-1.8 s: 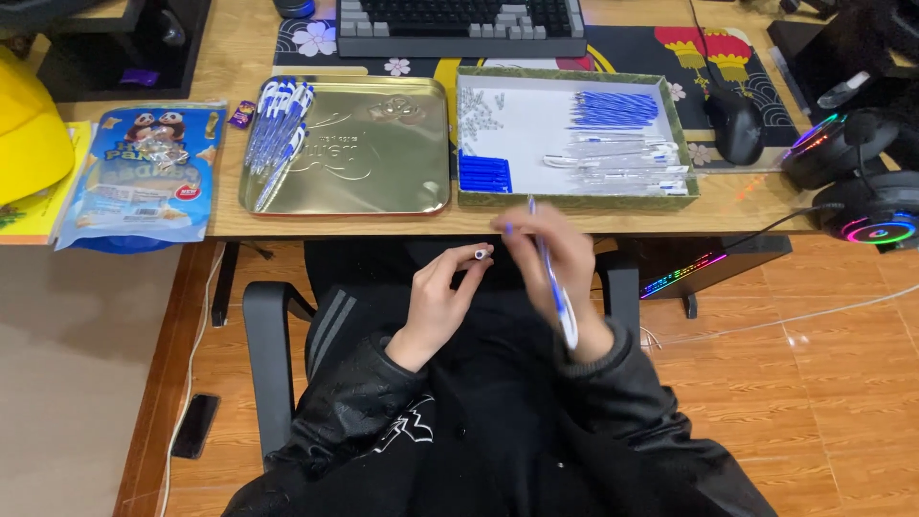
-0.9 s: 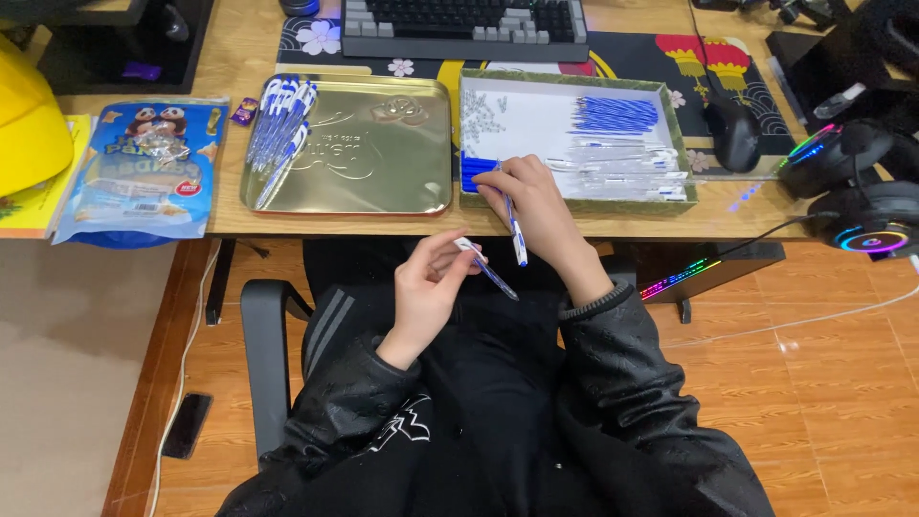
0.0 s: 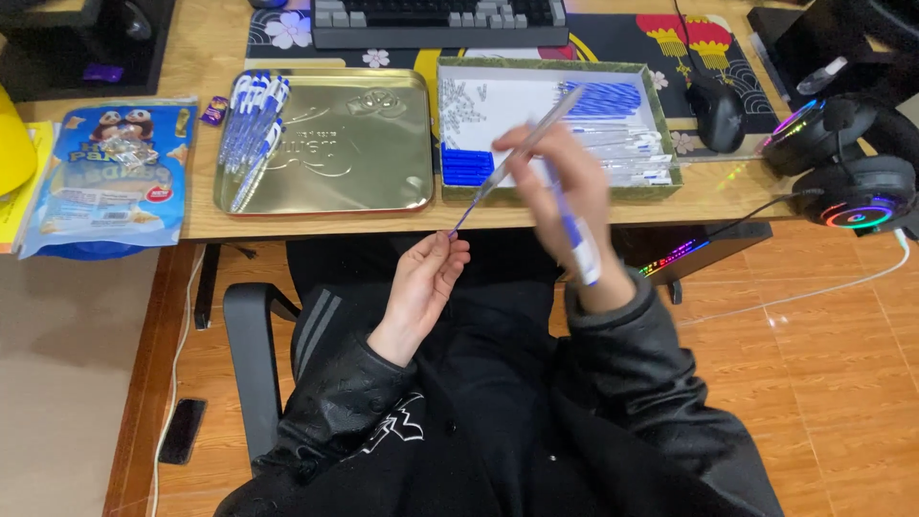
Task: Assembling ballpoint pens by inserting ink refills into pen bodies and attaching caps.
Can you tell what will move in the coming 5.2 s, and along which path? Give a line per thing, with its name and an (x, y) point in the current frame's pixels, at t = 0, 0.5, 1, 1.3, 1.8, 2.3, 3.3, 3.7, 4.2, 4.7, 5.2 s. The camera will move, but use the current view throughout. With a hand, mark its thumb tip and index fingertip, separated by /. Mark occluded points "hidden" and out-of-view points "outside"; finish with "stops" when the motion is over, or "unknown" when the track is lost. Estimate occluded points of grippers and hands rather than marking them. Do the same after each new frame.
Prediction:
blue and white ballpoint pen: (572, 225) (662, 157) (712, 154) (544, 241) (498, 122) (506, 198) (638, 171) (594, 215) (529, 278) (513, 296) (512, 295)
clear pen barrel with white clip: (531, 139) (613, 148) hidden hidden hidden hidden hidden hidden hidden hidden hidden
blue ink refill: (467, 214) (463, 206) (462, 204) (464, 212) (452, 193) (442, 160) hidden hidden hidden hidden hidden
clear pen barrel with white clip: hidden hidden hidden hidden hidden hidden hidden (298, 128) (478, 255) (439, 233) (451, 238)
left hand: (442, 236)/(455, 235) (440, 234)/(452, 232) (440, 231)/(452, 230) (440, 234)/(454, 233) (425, 227)/(439, 227) (410, 223)/(447, 211) (280, 148)/(261, 136) (301, 144)/(294, 138) (466, 251)/(475, 251) (432, 235)/(421, 226) (442, 240)/(429, 236)
right hand: (508, 156)/(496, 149) (616, 149)/(620, 142) (669, 112)/(661, 107) (491, 206)/(478, 184) (456, 118)/(468, 129) (454, 162)/(446, 150) (592, 124)/(583, 126) (536, 171)/(526, 160) (485, 238)/(472, 231) (465, 259)/(466, 245) (463, 252)/(459, 242)

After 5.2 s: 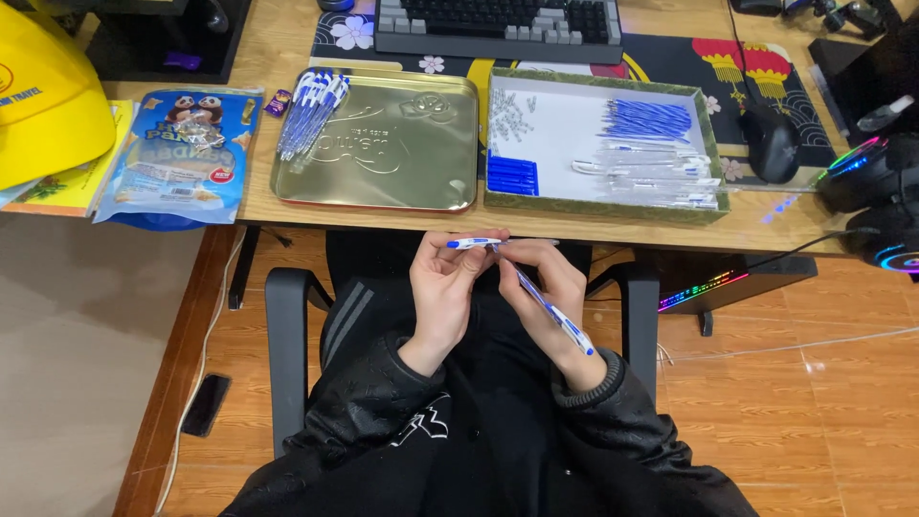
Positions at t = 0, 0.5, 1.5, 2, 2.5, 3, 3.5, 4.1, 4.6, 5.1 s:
blue and white ballpoint pen: (547, 304) (545, 304) (601, 227) (535, 169) (551, 153) (551, 268) (551, 266) (684, 150) (590, 128) (527, 202)
clear pen barrel with white clip: (491, 243) (499, 252) (509, 271) (506, 271) (506, 270) (507, 265) (510, 235) (661, 94) (524, 86) hidden
blue pen plunger: (454, 244) (498, 251) (538, 187) (501, 152) hidden hidden hidden hidden hidden hidden
blue ink refill: hidden hidden hidden hidden hidden hidden hidden (509, 214) (486, 190) (452, 193)
left hand: (482, 244)/(470, 239) (504, 256)/(493, 246) (515, 266)/(516, 255) (516, 265)/(515, 250) (514, 264)/(515, 242) (470, 239)/(475, 224) (471, 233)/(480, 231) (494, 250)/(505, 246) (474, 234)/(484, 236) (461, 228)/(476, 227)
right hand: (502, 257)/(500, 248) (511, 257)/(504, 245) (522, 189)/(516, 192) (494, 155)/(498, 147) (512, 129)/(504, 135) (508, 234)/(493, 224) (496, 240)/(495, 227) (611, 121)/(606, 117) (513, 124)/(510, 140) (464, 184)/(453, 175)

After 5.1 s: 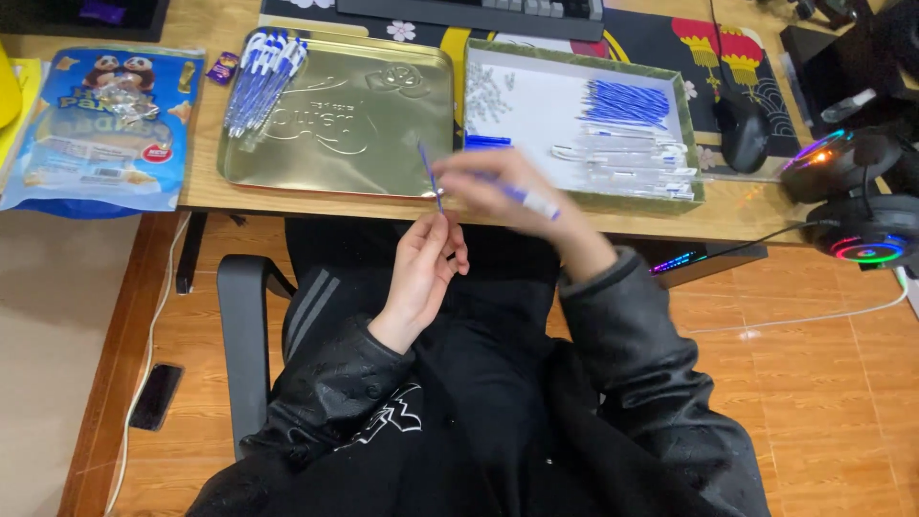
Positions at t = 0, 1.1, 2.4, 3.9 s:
blue and white ballpoint pen: (514, 194) (677, 149) (684, 139) (711, 178)
blue ink refill: (432, 180) (634, 119) hidden hidden
left hand: (442, 218)/(457, 217) (454, 220)/(481, 224) (398, 196)/(423, 206) (323, 106)/(293, 84)
right hand: (448, 173)/(435, 163) (662, 132)/(652, 128) (684, 129)/(657, 131) (703, 142)/(728, 113)

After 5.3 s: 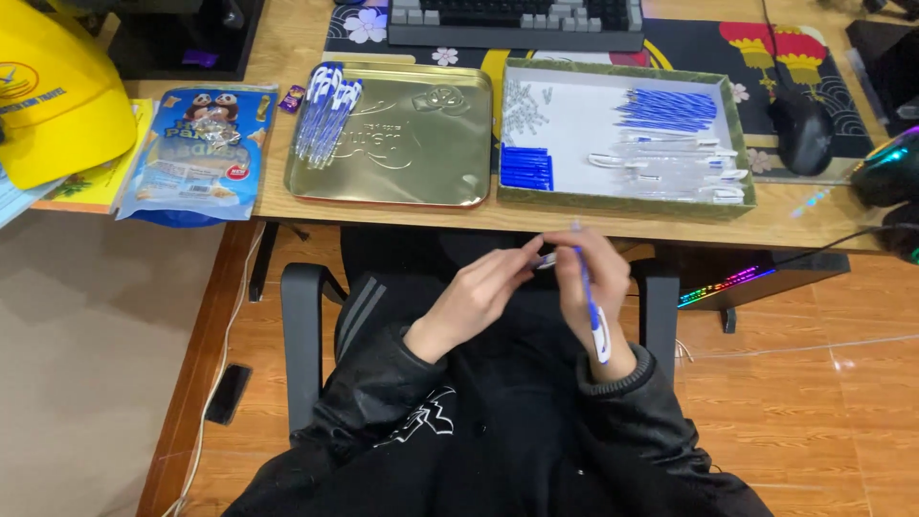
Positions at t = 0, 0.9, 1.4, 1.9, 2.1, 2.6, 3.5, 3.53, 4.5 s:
blue and white ballpoint pen: (592, 299) (575, 317) (577, 313) (589, 304) (572, 308) (641, 291) (545, 171) (547, 166) (559, 282)
clear pen barrel with white clip: (543, 261) (507, 252) (522, 251) (519, 261) (526, 265) (534, 260) (541, 271) (541, 272) (504, 259)
blue pen plunger: hidden (468, 252) (476, 259) (522, 261) (529, 265) (585, 240) (517, 148) (517, 146) hidden
left hand: (530, 270)/(541, 249) (511, 257)/(501, 246) (515, 257)/(505, 247) (528, 269)/(520, 255) (530, 269)/(525, 253) (531, 268)/(535, 256) (542, 281)/(547, 267) (542, 281)/(548, 267) (458, 226)/(468, 223)
right hand: (559, 243)/(542, 233) (525, 270)/(528, 260) (522, 269)/(521, 261) (558, 262)/(538, 245) (525, 265)/(521, 253) (583, 234)/(572, 233) (514, 148)/(515, 145) (516, 140)/(517, 139) (516, 243)/(505, 230)

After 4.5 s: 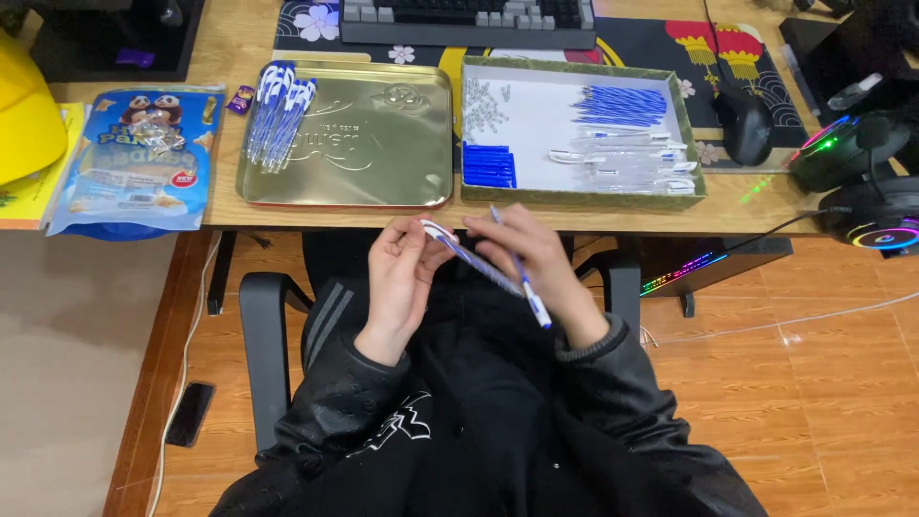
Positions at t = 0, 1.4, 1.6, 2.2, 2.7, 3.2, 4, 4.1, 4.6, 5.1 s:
blue and white ballpoint pen: (523, 276) (694, 157) (713, 185) (587, 194) (550, 122) (492, 191) (651, 118) (668, 110) (673, 128) (603, 177)
clear pen barrel with white clip: (468, 256) (627, 160) (633, 176) hidden hidden hidden hidden hidden hidden hidden
blue ink refill: hidden (485, 191) (507, 202) (499, 207) (486, 188) (420, 186) (608, 89) hidden hidden hidden
left hand: (420, 224)/(430, 221) (466, 237)/(475, 241) (480, 243)/(489, 248) (475, 242)/(486, 247) (467, 236)/(477, 239) (439, 225)/(444, 233) (414, 210)/(430, 215) (366, 170)/(376, 175) (281, 124)/(279, 115) (354, 140)/(350, 140)
right hand: (478, 239)/(467, 227) (640, 159)/(643, 154) (660, 185)/(658, 173) (518, 178)/(514, 171) (487, 118)/(491, 124) (422, 178)/(415, 178) (645, 89)/(625, 86) (636, 88)/(627, 86) (625, 106)/(617, 99) (539, 132)/(531, 118)

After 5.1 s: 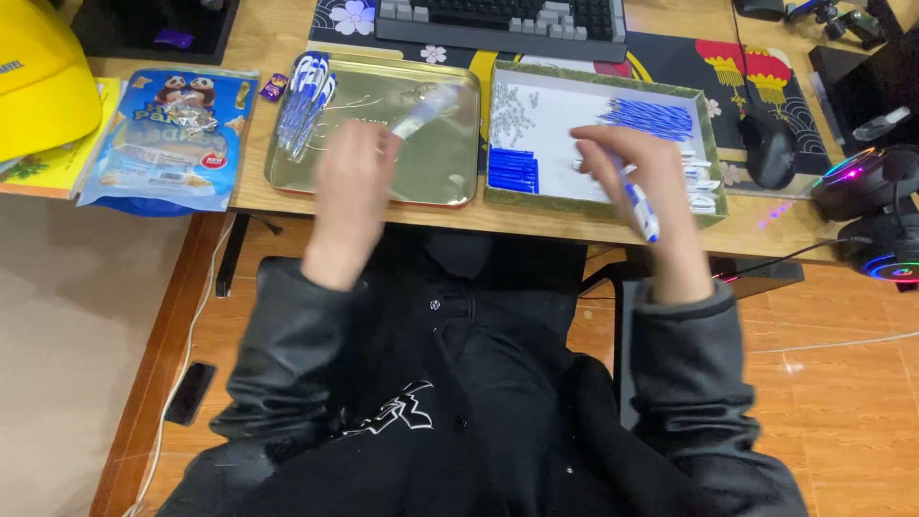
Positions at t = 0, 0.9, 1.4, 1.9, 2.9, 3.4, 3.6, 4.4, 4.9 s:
blue and white ballpoint pen: (635, 198) (606, 303) (566, 316) (559, 320) (562, 318) (584, 324) (536, 315) (594, 252) (529, 220)
clear pen barrel with white clip: (419, 115) (504, 266) (476, 252) (483, 261) (495, 258) (488, 257) (503, 270) (514, 278) (513, 275)
blue pen plunger: hidden (525, 253) (439, 246) (453, 267) (451, 272) (463, 251) (503, 268) (534, 224) (502, 178)
left hand: (386, 142)/(383, 142) (505, 270)/(511, 252) (486, 258)/(478, 241) (500, 266)/(488, 256) (501, 268)/(489, 257) (505, 268)/(492, 260) (506, 274)/(504, 263) (520, 280)/(523, 269) (519, 275)/(523, 257)
right hand: (574, 149)/(567, 134) (595, 244)/(594, 208) (513, 272)/(513, 261) (501, 273)/(498, 263) (504, 273)/(500, 264) (527, 270)/(516, 257) (506, 266)/(496, 250) (528, 215)/(514, 222) (496, 182)/(498, 176)

